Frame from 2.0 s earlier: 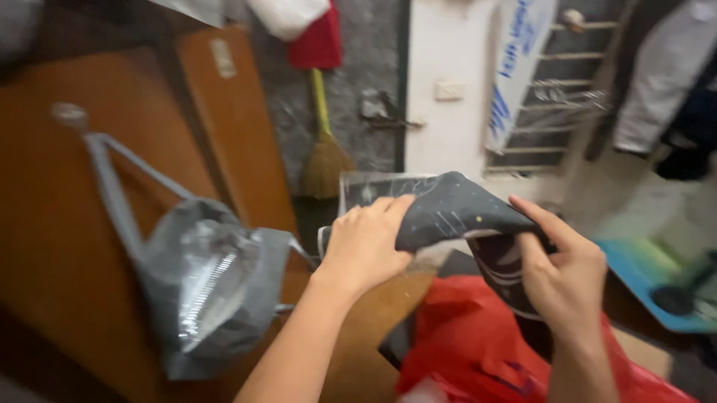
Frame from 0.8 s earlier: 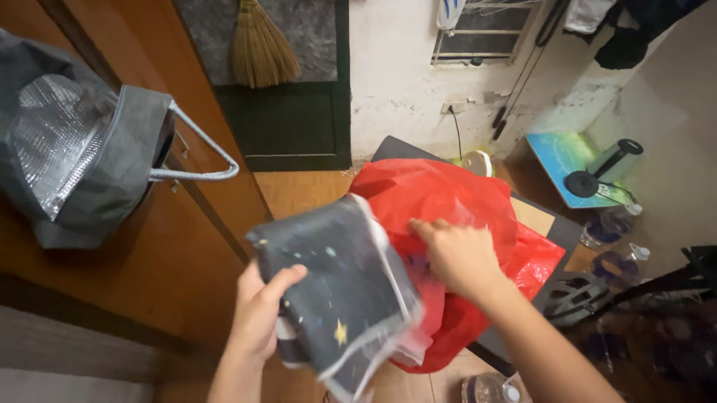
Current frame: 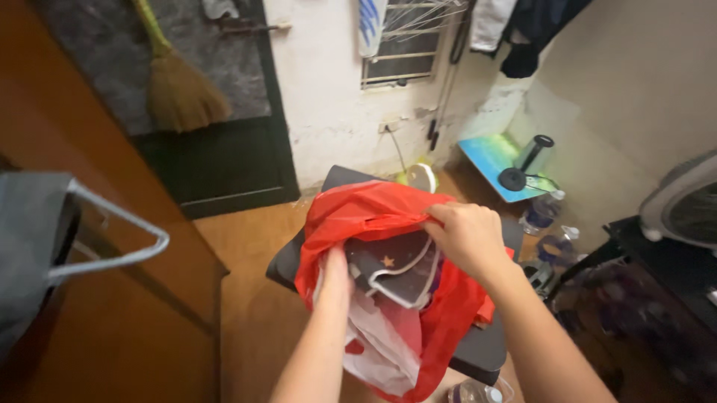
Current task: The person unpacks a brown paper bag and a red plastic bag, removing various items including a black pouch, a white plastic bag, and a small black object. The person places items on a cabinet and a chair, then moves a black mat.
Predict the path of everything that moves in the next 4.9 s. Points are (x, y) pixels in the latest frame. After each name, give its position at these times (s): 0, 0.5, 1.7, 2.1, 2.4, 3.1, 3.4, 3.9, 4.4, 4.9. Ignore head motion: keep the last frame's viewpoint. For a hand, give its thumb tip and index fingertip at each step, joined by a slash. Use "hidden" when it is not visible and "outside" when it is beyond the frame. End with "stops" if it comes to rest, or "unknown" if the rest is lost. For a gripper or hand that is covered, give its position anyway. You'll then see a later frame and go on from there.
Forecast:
large red plastic bag: (387, 269) (374, 234) (395, 247) (406, 254) (394, 234) (404, 287) stops
white ADC Book plastic bag: (379, 341) (379, 341) (386, 330) (396, 328) (452, 278) (454, 180) (435, 158) (469, 206) (468, 155) (438, 171)
left hand: (347, 232)/(349, 226) (416, 203)/(415, 193) (402, 273)/(417, 257) (430, 255)/(416, 252) (420, 232)/(424, 224) (309, 240)/(395, 220) (357, 210)/(356, 183) (358, 217)/(364, 184) (433, 172)/(401, 128) (335, 170)/(350, 152)
right hand: (425, 223)/(430, 217) (414, 208)/(410, 201) (403, 334)/(427, 293) (417, 303)/(414, 287) (490, 256)/(474, 232) (556, 152)/(528, 138) (587, 151)/(520, 166) (537, 171)/(508, 142) (486, 186)/(503, 146) (497, 194)/(597, 127)

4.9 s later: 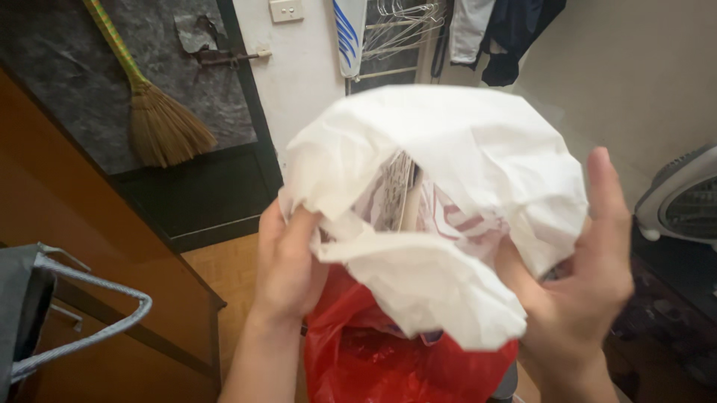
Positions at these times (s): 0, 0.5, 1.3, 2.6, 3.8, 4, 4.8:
white ADC Book plastic bag: (431, 201) (470, 147) (398, 215) (359, 242) (340, 239) (351, 231) (368, 232)
Happy Day paper gift bag: (392, 193) (407, 213) (420, 232) (477, 216) (447, 213) (481, 223) (470, 211)
left hand: (320, 203)/(336, 183) (380, 172)/(391, 111) (349, 164)/(347, 139) (290, 218)/(321, 209) (300, 199)/(337, 190) (289, 203)/(325, 187) (294, 198)/(332, 184)
right hand: (496, 226)/(598, 155) (485, 199)/(477, 172) (437, 181)/(426, 172) (543, 194)/(531, 180) (517, 195)/(508, 161) (544, 205)/(542, 173) (510, 178)/(498, 160)

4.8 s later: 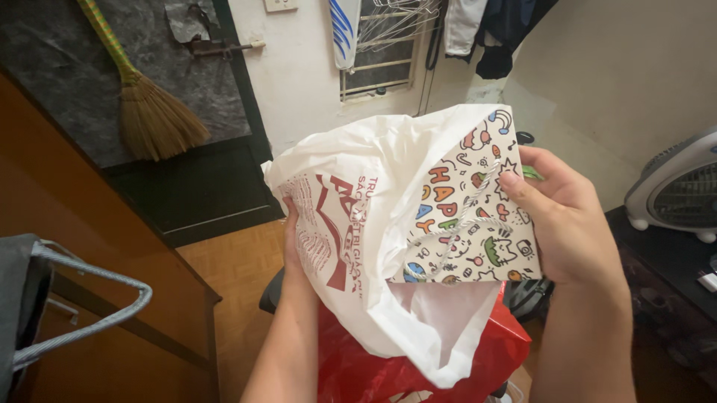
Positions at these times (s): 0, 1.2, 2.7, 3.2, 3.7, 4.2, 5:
large red plastic bag: (409, 367) (409, 367) (409, 367) (409, 367) (409, 367) (409, 367) (406, 247)
white ADC Book plastic bag: (364, 229) (364, 230) (376, 199) (366, 217) (362, 212) (400, 226) (460, 359)
Happy Day paper gift bag: (465, 207) (450, 201) hidden hidden hidden hidden hidden
left hand: (287, 195)/(326, 181) (290, 198)/(326, 182) (302, 193)/(298, 180) (302, 201)/(322, 189) (284, 201)/(290, 192) (337, 190)/(328, 173) (372, 193)/(382, 184)
right hand: (506, 173)/(494, 154) (505, 174)/(486, 154) (473, 166)/(426, 191) (365, 268)/(364, 224) (481, 178)/(486, 161) (428, 233)/(431, 202) (505, 348)/(493, 313)

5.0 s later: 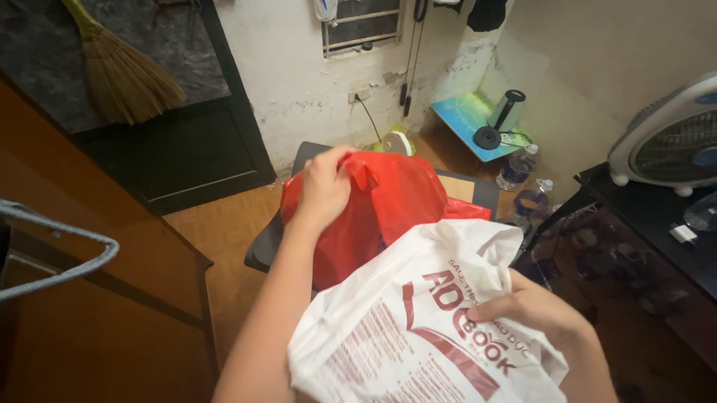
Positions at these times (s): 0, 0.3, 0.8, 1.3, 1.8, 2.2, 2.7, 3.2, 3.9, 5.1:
large red plastic bag: (370, 213) (367, 242) (363, 240) (319, 269) (246, 258) (242, 273) (266, 269) (306, 251) (317, 240) (352, 256)
white ADC Book plastic bag: (431, 325) (499, 292) (477, 299) (421, 338) (439, 354) (435, 334) (418, 306) hidden hidden hidden
left hand: (346, 163)/(357, 153) (358, 172)/(361, 158) (338, 260)/(329, 200) (307, 245)/(335, 183) (314, 247)/(329, 227) (315, 252)/(334, 223) (315, 267)/(340, 252) (328, 315)/(352, 312) (325, 351)/(348, 305) (313, 239)/(289, 214)
right hand: (474, 313)/(466, 281) (524, 280)/(522, 261) (496, 305)/(496, 280) (444, 319)/(441, 311) (475, 351)/(475, 310) (450, 332)/(445, 311) (420, 294)/(442, 274) (328, 236)/(343, 223) (342, 236)/(348, 230) (399, 221)/(423, 223)

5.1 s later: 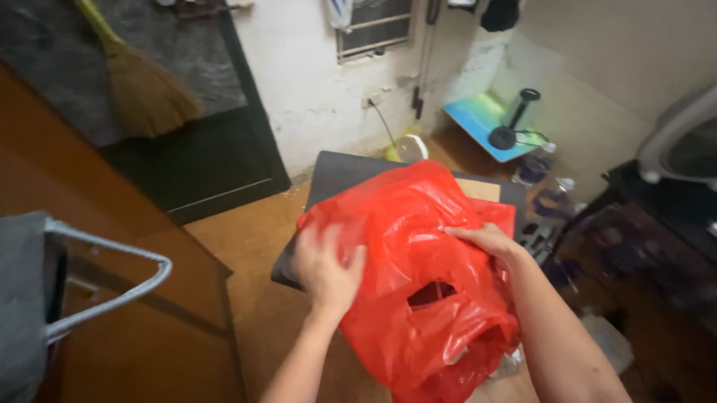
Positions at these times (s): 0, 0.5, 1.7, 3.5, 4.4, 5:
large red plastic bag: (409, 269) (416, 270) (371, 121) hidden hidden hidden
left hand: (362, 251)/(336, 225) (374, 278)/(333, 272) (324, 182)/(105, 78) unknown
right hand: (448, 229)/(469, 230) (457, 238)/(452, 246) (451, 98)/(431, 80) unknown

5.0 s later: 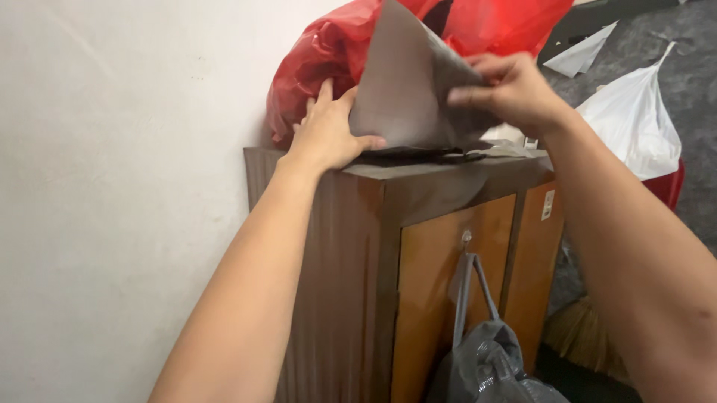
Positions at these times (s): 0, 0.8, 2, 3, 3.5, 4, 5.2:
large red plastic bag: (387, 56) (418, 77) (418, 77) (418, 77) hidden hidden hidden
grey liner sheet: (412, 95) (379, 143) (345, 175) hidden hidden hidden hidden
small coiled black cable: (462, 158) (462, 158) (521, 204) outside hidden hidden hidden
left hand: (380, 151)/(360, 86) (313, 133)/(320, 127) (464, 150)/(460, 147) outside unknown
right hand: (456, 102)/(452, 85) (450, 149)/(439, 131) (538, 173)/(528, 171) outside unknown

